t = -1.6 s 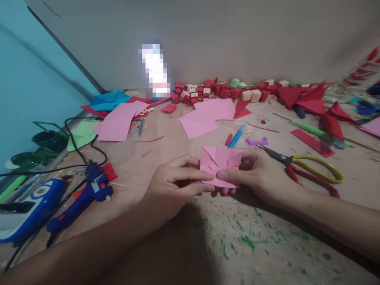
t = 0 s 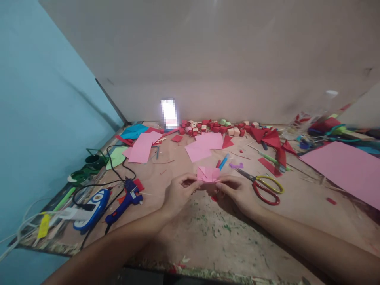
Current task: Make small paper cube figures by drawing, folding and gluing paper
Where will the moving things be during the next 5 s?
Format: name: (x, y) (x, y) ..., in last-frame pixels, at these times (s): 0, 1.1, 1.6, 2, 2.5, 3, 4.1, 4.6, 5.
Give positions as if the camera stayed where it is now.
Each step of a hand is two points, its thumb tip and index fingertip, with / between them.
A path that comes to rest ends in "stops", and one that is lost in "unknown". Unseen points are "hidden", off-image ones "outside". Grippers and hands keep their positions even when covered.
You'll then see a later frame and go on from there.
small folded pink paper: (208, 176) (206, 173) (207, 172) (206, 174) (208, 179) (212, 185) (215, 195) (214, 202) (214, 205)
left hand: (202, 181)/(201, 183) (201, 180)/(201, 181) (203, 182)/(201, 180) (202, 182)/(199, 182) (203, 184)/(195, 177) (206, 189)/(208, 191) (207, 196)/(211, 196) (210, 198)/(211, 202) (210, 197)/(209, 206)
right hand: (215, 183)/(214, 183) (214, 179)/(212, 180) (215, 178)/(215, 178) (213, 179)/(214, 179) (212, 183)/(211, 178) (209, 192)/(208, 191) (207, 200)/(209, 210) (208, 196)/(208, 200) (208, 192)/(209, 198)

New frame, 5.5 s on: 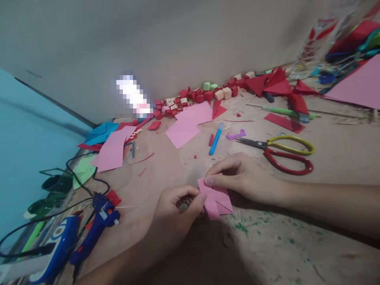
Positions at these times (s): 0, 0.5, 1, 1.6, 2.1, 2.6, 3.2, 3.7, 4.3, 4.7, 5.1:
small folded pink paper: (215, 198) (217, 190) (216, 184) (215, 184) (214, 183) (214, 182) (216, 193) (217, 195) (209, 194) (202, 184) (207, 182)
left hand: (206, 194)/(206, 209) (206, 196)/(206, 214) (207, 195)/(206, 213) (211, 192)/(209, 212) (211, 193)/(210, 215) (205, 191)/(204, 216) (208, 196)/(207, 215) (209, 196)/(206, 216) (207, 196)/(188, 179) (201, 189)/(189, 176) (193, 188)/(191, 174)
right hand: (203, 180)/(205, 189) (206, 171)/(207, 181) (208, 164)/(210, 173) (207, 166)/(211, 175) (209, 165)/(216, 174) (209, 163)/(218, 174) (205, 190)/(207, 194) (206, 175)/(210, 195) (217, 203)/(220, 209) (211, 180)/(217, 186) (207, 176)/(210, 181)

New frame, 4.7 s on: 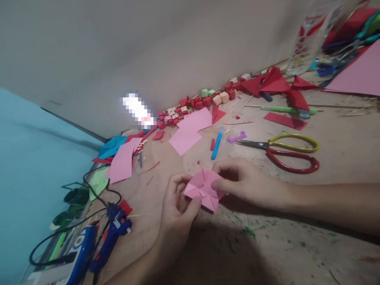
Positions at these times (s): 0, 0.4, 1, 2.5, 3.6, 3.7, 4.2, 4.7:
left hand: (204, 195)/(192, 182) (195, 193)/(193, 180) (199, 187)/(202, 186) (197, 187)/(196, 179) (199, 187)/(203, 189) stops
right hand: (212, 185)/(219, 190) (208, 182)/(212, 185) (208, 187)/(211, 195) (205, 182)/(201, 186) (204, 185)/(202, 190) (204, 186)/(203, 190) (205, 183)/(203, 189) (206, 183)/(203, 189)

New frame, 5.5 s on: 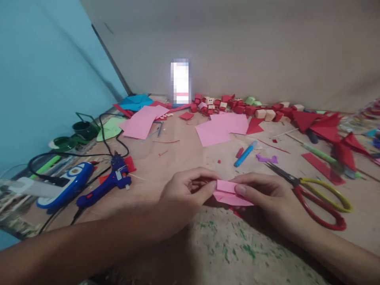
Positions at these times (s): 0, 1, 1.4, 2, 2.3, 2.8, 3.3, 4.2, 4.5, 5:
small folded pink paper: (230, 193) (229, 193) (228, 192) (224, 190) (226, 190) (224, 190) (225, 194) (226, 201) (225, 205) (228, 209)
left hand: (217, 185)/(223, 183) (220, 182)/(223, 190) (219, 181)/(221, 188) (220, 180)/(221, 188) (222, 180)/(221, 190) (220, 182)/(219, 189) (219, 186)/(219, 194) (225, 193)/(225, 201) (224, 196)/(224, 204) (222, 195)/(221, 206)
right hand: (232, 186)/(228, 188) (229, 186)/(226, 190) (230, 184)/(226, 190) (240, 182)/(231, 182) (237, 182)/(230, 182) (236, 185)/(229, 184) (231, 185)/(231, 196) (227, 193)/(225, 200) (225, 195)/(223, 202) (229, 197)/(224, 206)

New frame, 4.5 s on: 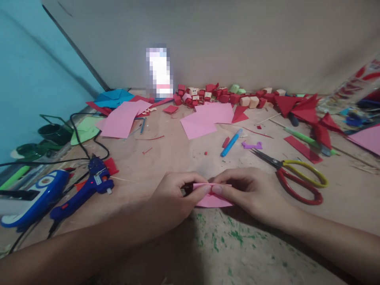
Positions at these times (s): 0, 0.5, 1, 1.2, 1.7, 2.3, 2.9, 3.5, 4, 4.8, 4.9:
small folded pink paper: (211, 196) (214, 199) (215, 201) (217, 201) (216, 196) (213, 191) (209, 183) (216, 185) (217, 190) (218, 182) (218, 183)
left hand: (210, 187)/(211, 195) (207, 186)/(207, 197) (210, 188)/(209, 200) (210, 189)/(211, 200) (210, 185)/(208, 194) (211, 184)/(210, 192) (208, 175)/(207, 183) (208, 177)/(206, 191) (211, 183)/(211, 192) (206, 179)/(210, 171) (204, 175)/(210, 173)
right hand: (210, 186)/(209, 193) (214, 187)/(210, 197) (214, 188)/(209, 198) (215, 187)/(210, 198) (216, 184)/(215, 198) (214, 180)/(212, 190) (214, 176)/(220, 193) (217, 177)/(219, 190) (215, 179)/(214, 189) (218, 175)/(213, 170) (217, 179)/(212, 170)

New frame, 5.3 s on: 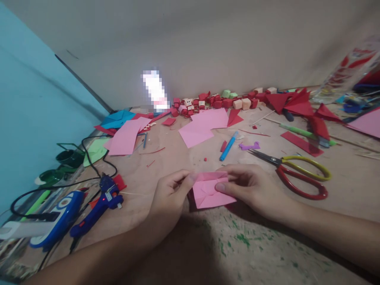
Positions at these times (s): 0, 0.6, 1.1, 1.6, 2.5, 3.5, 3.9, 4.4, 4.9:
small folded pink paper: (213, 190) (213, 187) (216, 192) (217, 186) (218, 196) (217, 207) (218, 198) (213, 191) (215, 182)
left hand: (199, 173)/(203, 184) (204, 179)/(203, 179) (208, 180)/(208, 180) (203, 178)/(211, 177) (214, 190)/(215, 192) (210, 190)/(204, 213) (210, 187)/(212, 199) (204, 180)/(205, 194) (203, 181)/(204, 170)
right hand: (212, 187)/(213, 186) (215, 180)/(215, 187) (215, 178)/(205, 182) (217, 180)/(210, 175) (211, 188)/(212, 201) (212, 187)/(215, 204) (214, 184)/(220, 201) (217, 177)/(219, 192) (219, 168)/(220, 183)

